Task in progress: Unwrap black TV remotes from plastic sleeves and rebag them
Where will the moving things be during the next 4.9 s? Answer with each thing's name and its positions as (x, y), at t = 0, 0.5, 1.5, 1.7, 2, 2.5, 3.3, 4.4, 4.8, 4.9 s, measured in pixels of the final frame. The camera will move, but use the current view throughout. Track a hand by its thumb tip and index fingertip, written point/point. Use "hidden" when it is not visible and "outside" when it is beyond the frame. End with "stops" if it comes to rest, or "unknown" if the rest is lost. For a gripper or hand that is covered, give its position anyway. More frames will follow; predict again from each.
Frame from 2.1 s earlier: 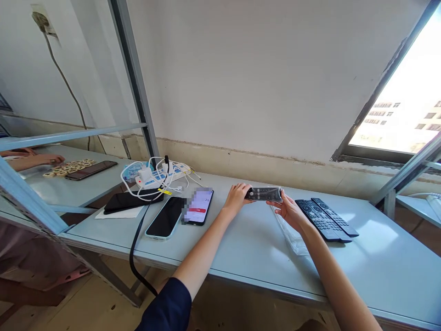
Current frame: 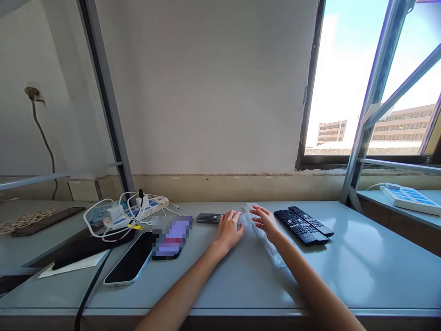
left hand: (239, 224)/(243, 216) (248, 230)/(250, 225) (249, 233)/(252, 227) (249, 232)/(252, 228) (249, 231)/(252, 228) (248, 232)/(252, 228) (248, 232)/(252, 227) (247, 232)/(251, 228) (236, 229)/(236, 221) (238, 231)/(238, 224)

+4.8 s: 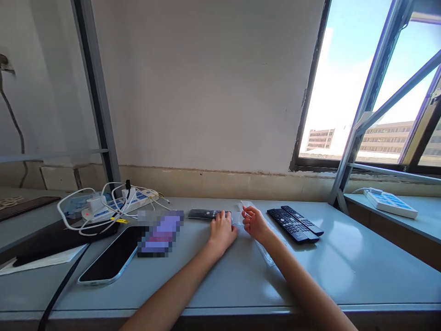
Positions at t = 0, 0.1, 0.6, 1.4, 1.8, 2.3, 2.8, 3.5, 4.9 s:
black TV remote: (284, 225) (284, 225) (284, 225) (284, 225) (284, 225) (284, 225) (284, 228) (276, 221) (267, 213)
left hand: (229, 226)/(229, 219) (231, 228)/(231, 221) (237, 230)/(238, 230) (235, 228)/(235, 230) (231, 224)/(228, 212) (229, 226)/(220, 213) (230, 223)/(223, 209) (252, 238)/(255, 234) (252, 225)/(254, 227)
right hand: (243, 210)/(244, 207) (242, 210)/(244, 208) (243, 209)/(244, 207) (242, 209)/(244, 207) (245, 206)/(246, 205) (264, 214)/(265, 210) (268, 219)/(265, 215) (262, 221)/(256, 214) (258, 217)/(262, 217)

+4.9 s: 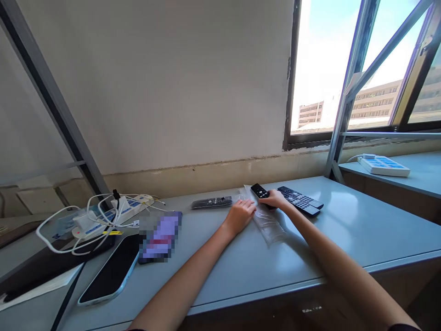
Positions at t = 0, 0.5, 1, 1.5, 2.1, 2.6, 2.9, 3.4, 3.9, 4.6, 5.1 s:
clear plastic sleeve: (262, 219) (262, 219) (253, 220) (221, 183) (226, 214) (225, 212) (212, 210) (208, 210) (214, 215) (222, 213) (220, 212)
left hand: (252, 212)/(254, 212) (252, 215)/(256, 208) (248, 213)/(254, 211) (235, 196)/(248, 184) (257, 220)/(259, 210) (247, 213)/(252, 211) (226, 197)/(233, 195) (222, 191)/(226, 191) (233, 199)/(234, 204) (241, 210)/(246, 207) (241, 211)/(245, 208)
right hand: (257, 202)/(262, 202) (255, 198)/(259, 202) (254, 197)/(258, 202) (255, 195)/(260, 200) (256, 196)/(261, 201) (255, 195)/(261, 195) (258, 193)/(262, 190) (257, 196)/(258, 195) stops

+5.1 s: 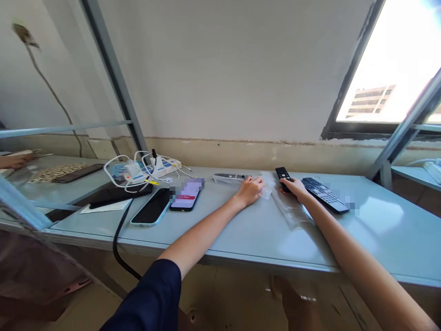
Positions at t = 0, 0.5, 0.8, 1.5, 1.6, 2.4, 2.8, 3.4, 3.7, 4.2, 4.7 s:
black TV remote: (286, 181) (286, 181) (285, 180) (279, 159) (278, 160) (285, 156) (289, 170) (283, 173) (277, 174) (277, 178) (277, 179)
clear plastic sleeve: (241, 185) (244, 186) (242, 185) (229, 180) (229, 180) (230, 179) (232, 178) (230, 183) stops
left hand: (259, 190)/(263, 190) (257, 189)/(260, 191) (258, 191)/(259, 190) (240, 174)/(246, 177) (240, 175)/(246, 178) (243, 176)/(247, 173) (248, 180)/(251, 174) (260, 186)/(257, 179) (260, 189)/(256, 184) stops
right hand: (279, 182)/(278, 181) (279, 180)/(281, 181) (278, 180)/(281, 180) (291, 166)/(279, 158) (292, 168)/(276, 161) (287, 157)/(285, 165) (301, 164)/(294, 165) (290, 162)/(291, 167) (284, 162)/(284, 169) (291, 164)/(288, 165) (294, 167)/(289, 168)

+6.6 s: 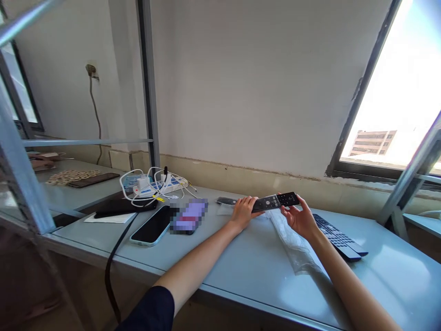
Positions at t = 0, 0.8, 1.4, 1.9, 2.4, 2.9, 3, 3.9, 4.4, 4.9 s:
black TV remote: (270, 202) (250, 209) (247, 212) (240, 217) (238, 212) stops
clear plastic sleeve: (248, 206) (250, 209) (251, 214) (247, 217) (245, 213) stops
left hand: (263, 212)/(258, 202) (267, 220)/(266, 208) (270, 223)/(272, 214) (267, 224)/(265, 216) (260, 218)/(272, 218) (259, 217)/(273, 215) (262, 218)/(273, 213) (264, 219)/(257, 206) (281, 234)/(286, 236) (219, 192)/(207, 189)
right hand: (290, 194)/(280, 196) (270, 216)/(267, 208) (268, 219)/(270, 214) (279, 205)/(281, 205) (284, 216)/(279, 215) (280, 220)/(275, 219) (279, 220)/(275, 219) (280, 221)/(274, 219) (296, 220)/(297, 216) (296, 221)/(300, 220)

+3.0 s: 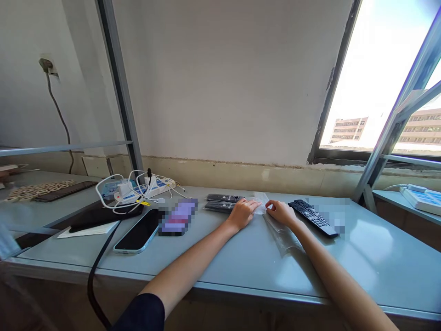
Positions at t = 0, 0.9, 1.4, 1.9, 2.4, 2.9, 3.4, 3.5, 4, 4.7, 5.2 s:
black TV remote: (311, 219) (311, 219) (311, 219) (311, 219) (311, 219) (311, 219) (311, 219) (306, 222) (291, 220) (294, 217) (307, 232)
left hand: (251, 209)/(261, 204) (253, 210)/(245, 199) (270, 222)/(274, 223) (207, 189)/(195, 188) (197, 191)/(182, 188) (252, 214)/(261, 211) (266, 224)/(266, 225) (266, 224)/(265, 225) (267, 225)/(262, 225) (275, 244)/(263, 235) (256, 255)/(252, 249)
right hand: (267, 209)/(263, 209) (268, 210)/(263, 209) (283, 207)/(283, 204) (283, 208)/(287, 206) (281, 207)/(286, 207) (281, 206)/(286, 207) (282, 207)/(286, 208) (280, 206)/(283, 206) (273, 207)/(273, 203) (278, 209)/(280, 210) (290, 223)/(292, 222)

